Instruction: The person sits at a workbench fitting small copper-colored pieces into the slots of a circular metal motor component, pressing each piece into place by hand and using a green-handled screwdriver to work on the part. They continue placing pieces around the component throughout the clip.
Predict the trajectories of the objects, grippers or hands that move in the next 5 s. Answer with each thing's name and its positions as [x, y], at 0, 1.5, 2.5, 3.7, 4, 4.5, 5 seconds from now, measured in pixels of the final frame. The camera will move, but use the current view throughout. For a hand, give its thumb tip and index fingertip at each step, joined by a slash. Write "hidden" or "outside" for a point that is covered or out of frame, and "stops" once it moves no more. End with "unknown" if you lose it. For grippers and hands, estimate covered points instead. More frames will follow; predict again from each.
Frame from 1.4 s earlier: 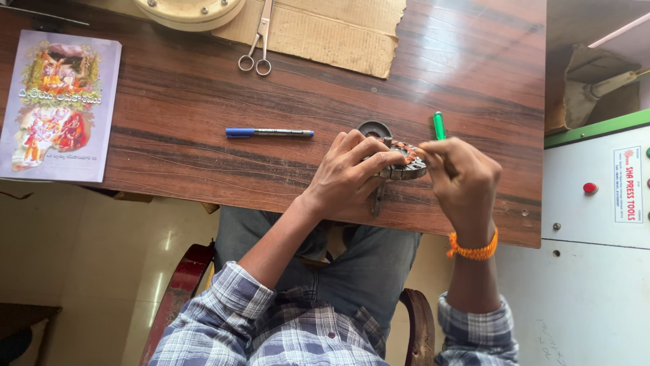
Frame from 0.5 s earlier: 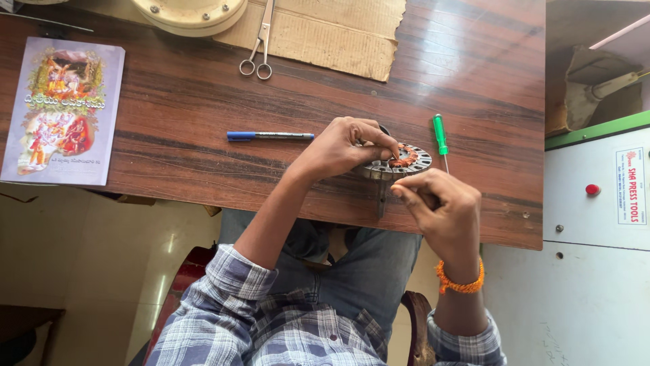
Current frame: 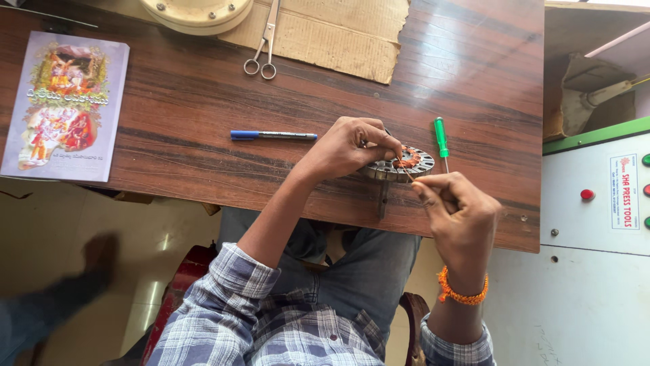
round metal motor stator with copper windings: [399, 163] [387, 163] stops
left hand: [393, 157]/[403, 148] [385, 186]/[396, 159] [375, 161]/[382, 155] [376, 178]/[395, 162] [379, 180]/[400, 161] [398, 149]/[397, 142] [378, 161]/[386, 155]
right hand: [419, 184]/[422, 179] [408, 146]/[411, 142] [388, 192]/[391, 186] [423, 185]/[422, 177] [418, 151]/[414, 146] [406, 140]/[406, 136] [392, 194]/[396, 190]

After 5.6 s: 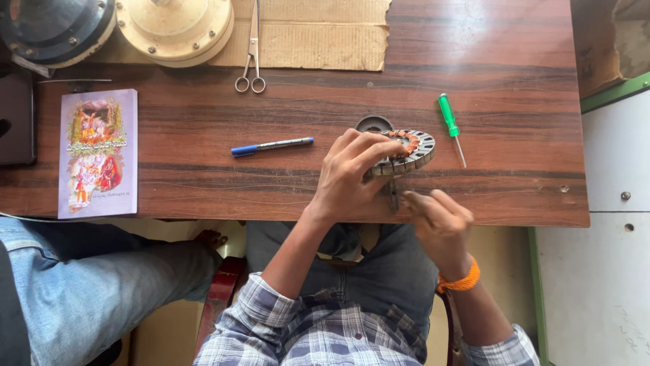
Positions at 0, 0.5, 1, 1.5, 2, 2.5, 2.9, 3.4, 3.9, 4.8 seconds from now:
round metal motor stator with copper windings: [398, 151] [393, 153] [392, 152] [397, 152] [401, 153] [397, 152] [386, 149] [380, 140] [389, 139] [403, 148]
green-handled screwdriver: [452, 128] [452, 128] [452, 128] [452, 128] [452, 128] [452, 128] [452, 128] [452, 128] [449, 114] [445, 200]
left hand: [396, 172]/[403, 144] [380, 173]/[397, 148] [402, 144]/[390, 110] [387, 152]/[395, 143] [393, 151]/[401, 142] [388, 172]/[401, 149] [391, 174]/[393, 134] [380, 156]/[380, 131] [376, 162]/[388, 119] [396, 168]/[400, 129]
right hand: [411, 200]/[409, 191] [424, 167]/[430, 165] [400, 125]/[408, 125] [410, 168]/[413, 163] [396, 193]/[393, 190] [392, 203]/[389, 197] [374, 197]/[376, 192] [417, 178]/[410, 178] [442, 118]/[454, 101] [429, 193]/[466, 183]

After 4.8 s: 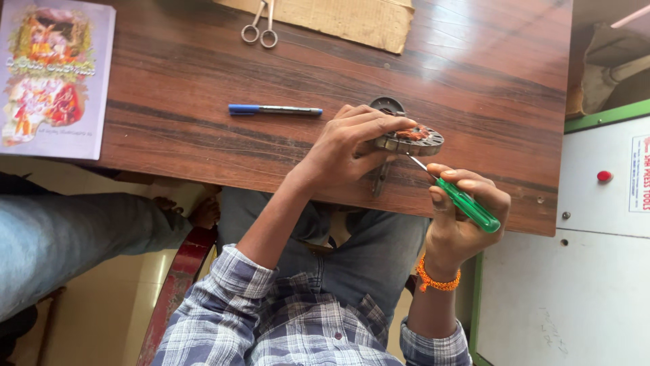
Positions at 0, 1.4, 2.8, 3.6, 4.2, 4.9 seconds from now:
round metal motor stator with copper windings: [408, 139] [415, 136] [417, 134] [400, 137] [389, 139] [393, 141]
green-handled screwdriver: [456, 195] [434, 196] [430, 195] [480, 187] [482, 179] [475, 178]
left hand: [396, 158]/[410, 119] [408, 153]/[423, 123] [404, 151]/[419, 122] [391, 162]/[400, 130] [379, 160]/[404, 132] [379, 163]/[405, 130]
right hand: [431, 187]/[466, 183] [421, 164]/[431, 165] [418, 163]/[435, 165] [458, 183]/[459, 171] [446, 182]/[442, 167] [421, 174]/[427, 161]

